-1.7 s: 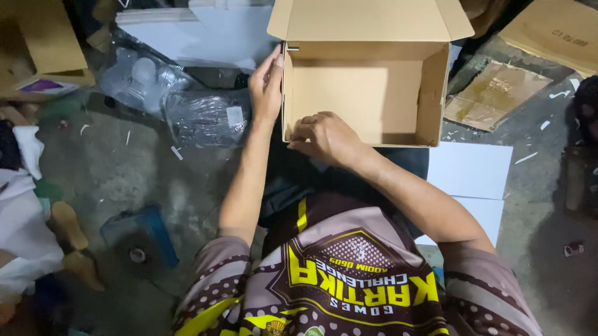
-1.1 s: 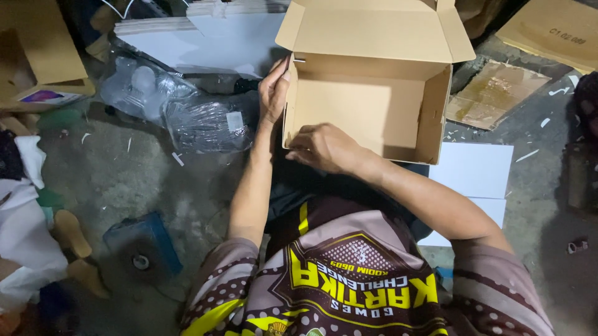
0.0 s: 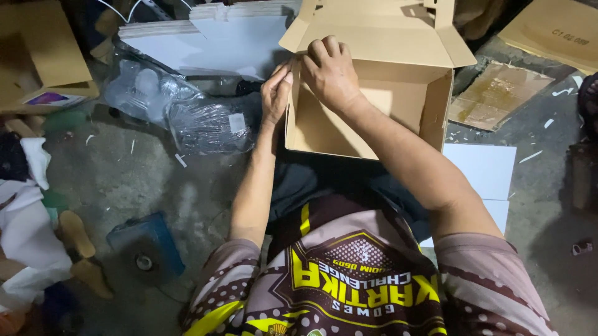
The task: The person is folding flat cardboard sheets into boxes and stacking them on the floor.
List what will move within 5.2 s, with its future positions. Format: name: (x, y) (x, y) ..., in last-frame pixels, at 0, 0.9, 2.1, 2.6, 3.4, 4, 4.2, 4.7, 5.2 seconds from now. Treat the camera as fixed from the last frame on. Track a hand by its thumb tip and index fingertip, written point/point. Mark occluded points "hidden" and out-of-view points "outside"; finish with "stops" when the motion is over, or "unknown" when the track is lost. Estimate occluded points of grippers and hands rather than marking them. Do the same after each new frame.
brown cardboard box with hinged lid: (372, 82) (373, 82) (369, 80) (360, 79) (365, 72) (359, 60) stops
left hand: (289, 75)/(295, 61) (289, 77)/(295, 63) (282, 78)/(287, 58) (280, 90)/(281, 66) (280, 30)/(290, 31) (285, 31)/(273, 5) (282, 36)/(273, 12) (256, 27)/(255, 6) (268, 31)/(259, 8)
right hand: (301, 61)/(304, 56) (304, 53)/(310, 52) (489, 105)/(455, 75) (445, 102)/(443, 73) (434, 108)/(444, 70) (457, 43)/(451, 59) (457, 42)/(466, 15) (476, 35)/(468, 15) (461, 35)/(468, 14)

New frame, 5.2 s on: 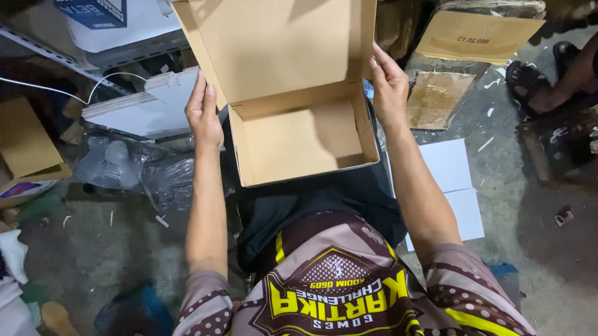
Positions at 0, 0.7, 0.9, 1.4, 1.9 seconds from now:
left hand: (212, 88)/(201, 71) (175, 34)/(181, 24) (163, 12)/(191, 7) (171, 3)/outside (177, 4)/(198, 16)
right hand: (373, 61)/(373, 44) (388, 12)/(387, 11) outside/(410, 20) (284, 16)/(292, 25) outside/(239, 9)

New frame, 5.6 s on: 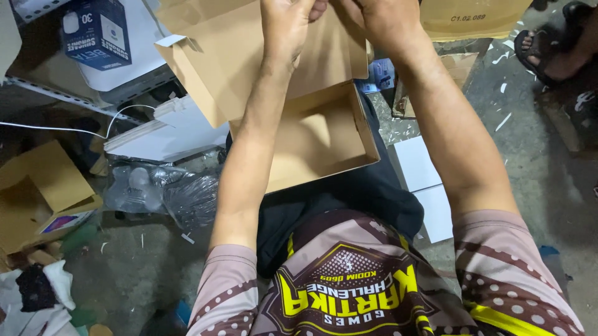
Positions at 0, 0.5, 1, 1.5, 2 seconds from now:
left hand: outside (143, 47)/(144, 38) (153, 57)/(185, 40) (178, 74)/(188, 60) (187, 72)/(191, 59)

